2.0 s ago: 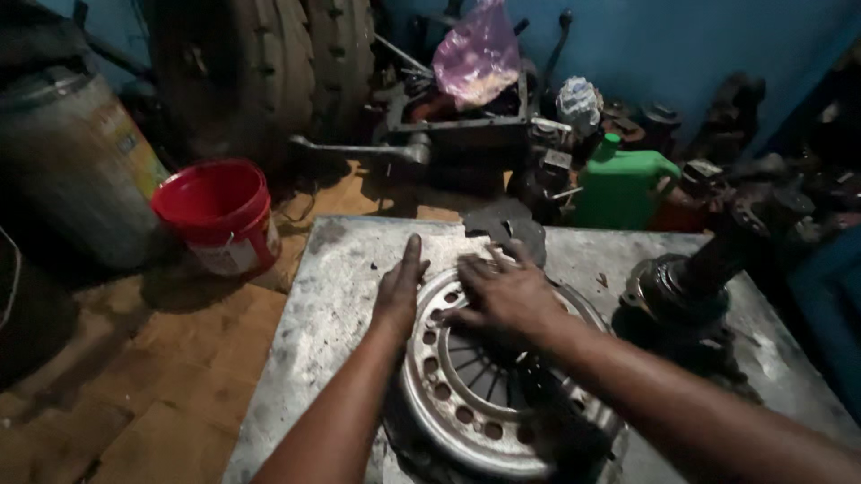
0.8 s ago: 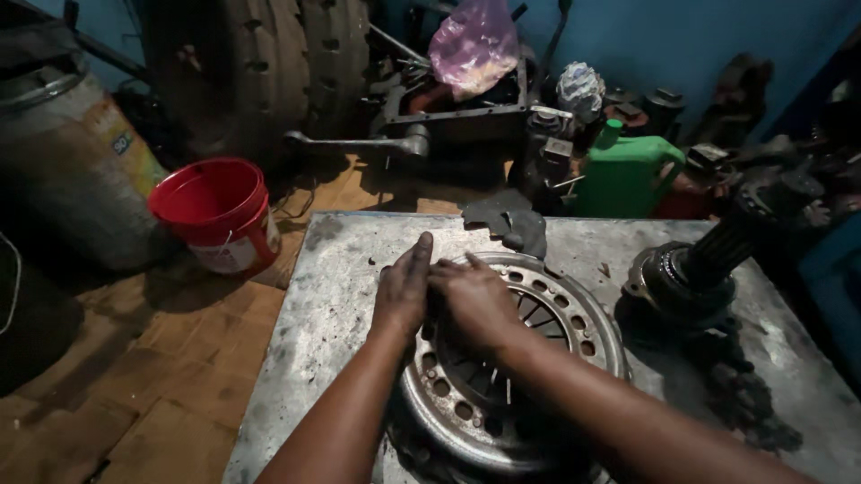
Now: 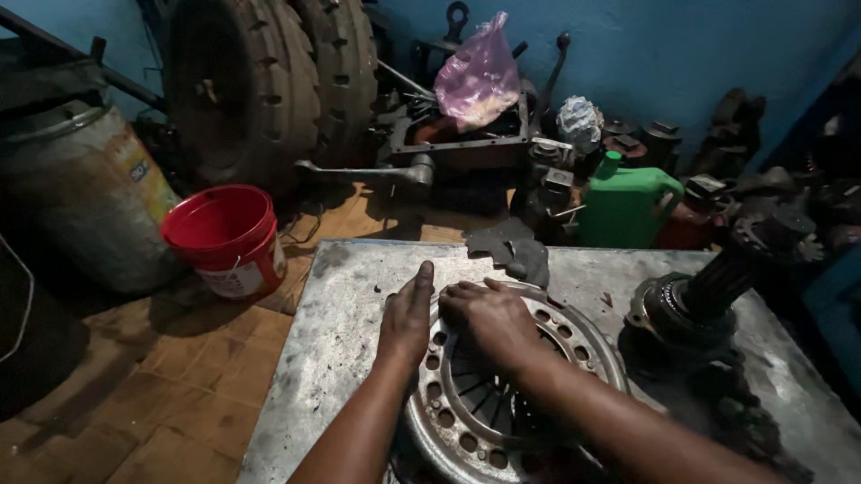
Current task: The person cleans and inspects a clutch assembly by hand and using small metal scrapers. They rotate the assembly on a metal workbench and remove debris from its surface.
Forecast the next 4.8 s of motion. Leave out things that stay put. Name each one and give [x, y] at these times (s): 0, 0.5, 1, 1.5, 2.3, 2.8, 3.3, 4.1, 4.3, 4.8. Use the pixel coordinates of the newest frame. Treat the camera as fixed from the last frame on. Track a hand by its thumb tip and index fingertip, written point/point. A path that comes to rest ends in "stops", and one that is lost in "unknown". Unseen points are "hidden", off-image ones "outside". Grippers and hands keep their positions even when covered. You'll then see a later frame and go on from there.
small dark sandpaper piece: [448, 304] [468, 299] [473, 297] [467, 302] [476, 293] [477, 295] [489, 293] [471, 298] [462, 301] [457, 304]
left hand: [425, 269]/[417, 279] [429, 268]/[424, 279] [430, 270]/[422, 278] [431, 268]/[434, 283] [442, 266]/[430, 271] [433, 267]/[423, 276] [437, 270]/[427, 273] stops
right hand: [458, 316]/[440, 293] [482, 313]/[458, 294] [477, 309]/[468, 286] [472, 321]/[455, 300] [482, 306]/[477, 292] [484, 308]/[486, 302] [499, 295]/[490, 287] [486, 303]/[485, 307] [480, 309]/[463, 294] [471, 313]/[457, 289]

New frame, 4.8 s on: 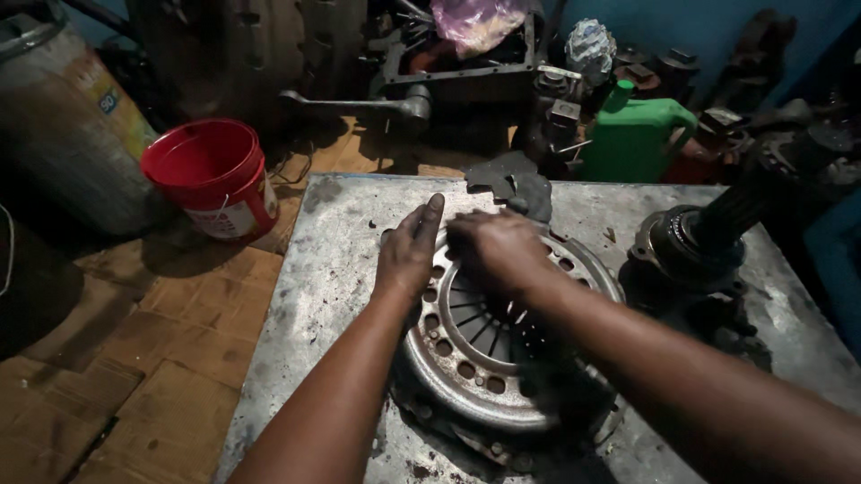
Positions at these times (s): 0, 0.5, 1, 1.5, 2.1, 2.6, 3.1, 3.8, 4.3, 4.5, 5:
small dark sandpaper piece: [456, 238] [465, 230] [453, 241] [453, 241] [486, 227] [472, 237] [462, 236] [487, 227] [458, 221] [488, 210] [484, 201]
left hand: [439, 205]/[422, 211] [437, 203]/[419, 209] [437, 209]/[422, 218] [437, 210]/[426, 216] [442, 200]/[421, 205] [445, 208]/[426, 214] [442, 205]/[428, 212] [446, 202]/[424, 209] [447, 193]/[432, 199] [451, 188]/[432, 192] [443, 138]/[440, 157]
right hand: [470, 246]/[456, 222] [471, 244]/[464, 226] [475, 244]/[443, 224] [473, 254]/[453, 230] [498, 245]/[491, 225] [481, 259]/[484, 237] [484, 242]/[451, 219] [488, 241]/[484, 223] [464, 230]/[461, 225] [487, 235]/[480, 217] [489, 215]/[489, 211]

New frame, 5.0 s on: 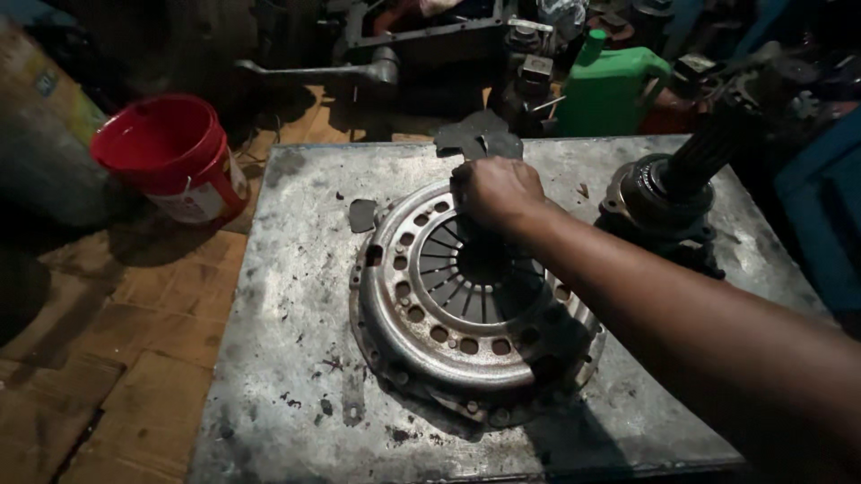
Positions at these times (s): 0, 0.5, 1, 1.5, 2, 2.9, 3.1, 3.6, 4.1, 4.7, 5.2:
small dark sandpaper piece: [460, 181] [470, 143] [452, 214] [441, 216] [436, 216] [429, 213] [467, 200] [476, 202] [476, 210] [448, 210] [445, 213]
left hand: [411, 115]/[413, 136] [413, 102]/[419, 133] [419, 112]/[419, 130] [444, 190]/[427, 203] [434, 199]/[421, 211] [421, 188]/[392, 188] [417, 186]/[398, 195] [416, 192]/[398, 199] [409, 187]/[403, 200] [406, 186]/[387, 190] [398, 185]/[379, 188]
right hand: [465, 196]/[466, 191] [475, 172]/[474, 166] [461, 227]/[470, 227] [444, 220]/[452, 212] [445, 224]/[442, 218] [444, 224]/[419, 199] [473, 217]/[460, 196] [479, 210]/[466, 198] [485, 226]/[466, 195] [454, 222]/[436, 205] [446, 235]/[439, 200]

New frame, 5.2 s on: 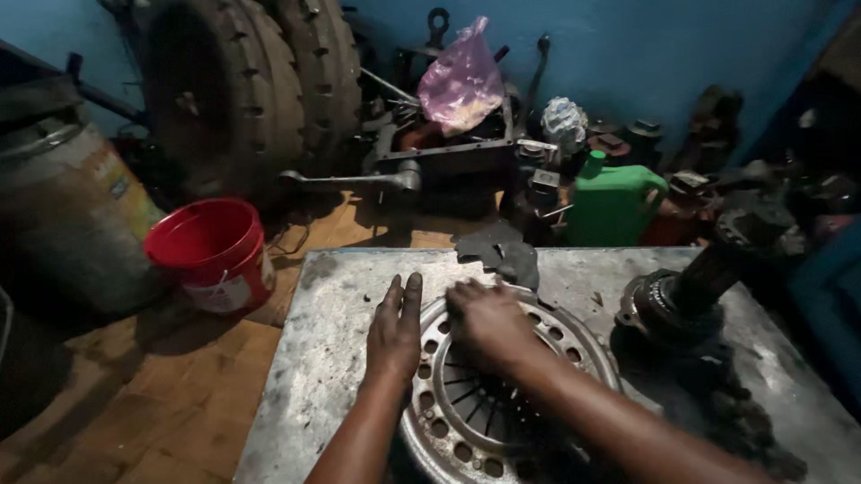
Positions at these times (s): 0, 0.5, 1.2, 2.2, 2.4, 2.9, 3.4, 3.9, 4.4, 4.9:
small dark sandpaper piece: [455, 304] [435, 315] hidden hidden hidden hidden [417, 327] [439, 304] [428, 314] [450, 293]
left hand: [415, 281]/[394, 281] [419, 284]/[395, 281] [426, 286]/[403, 291] [401, 279]/[378, 276] [392, 278]/[373, 274] [391, 272]/[374, 268] [388, 269]/[371, 269] [396, 277]/[371, 272] [402, 278]/[375, 276] [410, 279]/[378, 276]
right hand: [456, 325]/[449, 291] [437, 313]/[454, 312] [463, 303]/[497, 291] [414, 357]/[428, 301] [439, 332]/[459, 285] [426, 340]/[442, 293] [406, 352]/[402, 307] [450, 328]/[443, 313] [447, 333]/[423, 301] [443, 304]/[447, 279]

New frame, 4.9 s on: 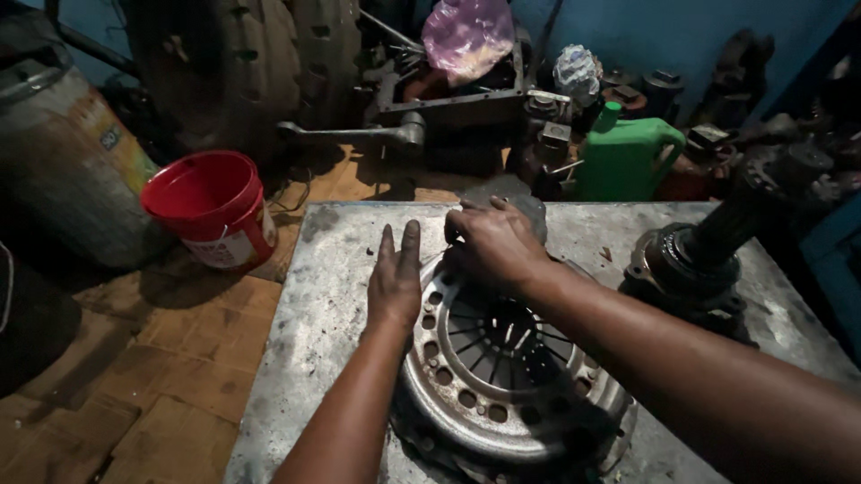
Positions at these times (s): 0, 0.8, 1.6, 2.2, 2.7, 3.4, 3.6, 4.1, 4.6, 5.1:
small dark sandpaper piece: [456, 243] [448, 252] [471, 251] [429, 274] [469, 245] [447, 230] [458, 228] [437, 236] [407, 251] [344, 231]
dark greasy rag: [720, 329] [720, 329] [720, 329] [720, 329] [720, 329] [720, 329] [720, 329] [764, 361] [450, 236] [381, 311]
left hand: [414, 227]/[381, 226] [414, 226]/[384, 228] [418, 231]/[387, 228] [404, 230]/[383, 229] [410, 226]/[383, 225] [448, 236]/[448, 249] [458, 234]/[452, 240] [438, 243]/[424, 247] [408, 257]/[400, 266] [346, 234]/[355, 253]
right hand: [449, 254]/[453, 229] [462, 256]/[448, 244] [484, 253]/[486, 261] [430, 293]/[417, 271] [472, 262]/[472, 252] [460, 215]/[452, 195] [595, 299]/[583, 287] [733, 359]/[713, 330] [448, 258]/[443, 228] [406, 303]/[380, 301]

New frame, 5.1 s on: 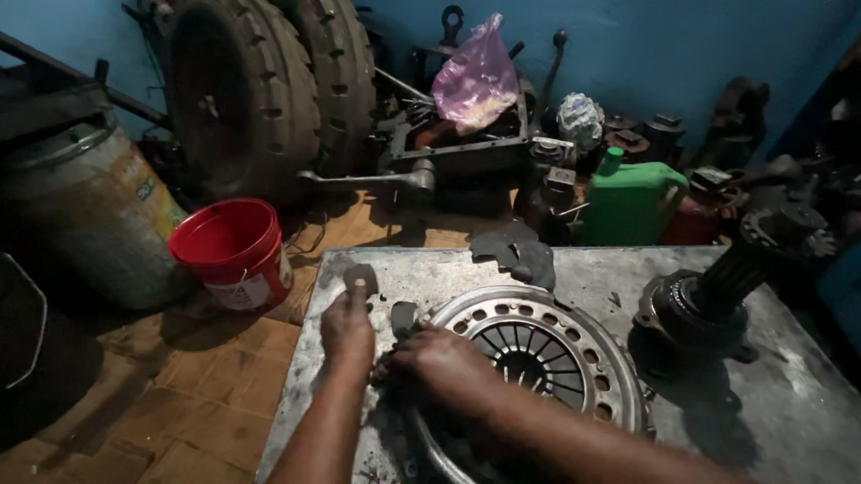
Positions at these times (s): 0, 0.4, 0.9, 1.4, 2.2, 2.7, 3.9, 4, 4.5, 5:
small dark sandpaper piece: [361, 280] [384, 280] [407, 271] [412, 276] [410, 270] [406, 269] [429, 263] [427, 265] [431, 269] [457, 288]
dark greasy rag: [396, 366] [493, 296] [476, 305] [476, 272] [418, 335] [463, 304] [464, 329] [437, 347] [473, 324] hidden
left hand: [362, 284]/[370, 300] [383, 281]/[382, 297] [406, 276]/[404, 292] [411, 281]/[403, 288] [410, 280]/[404, 289] [404, 278]/[400, 288] [428, 269]/[425, 278] [425, 267]/[424, 280] [431, 274]/[425, 281] [455, 295]/[453, 304]
right hand: [418, 352]/[393, 350] [489, 294]/[488, 285] [478, 315]/[476, 298] [477, 283]/[484, 271] [428, 340]/[415, 319] [472, 322]/[469, 318] [452, 343]/[455, 302] [437, 361]/[432, 320] [479, 338]/[466, 300] [574, 336]/[601, 315]

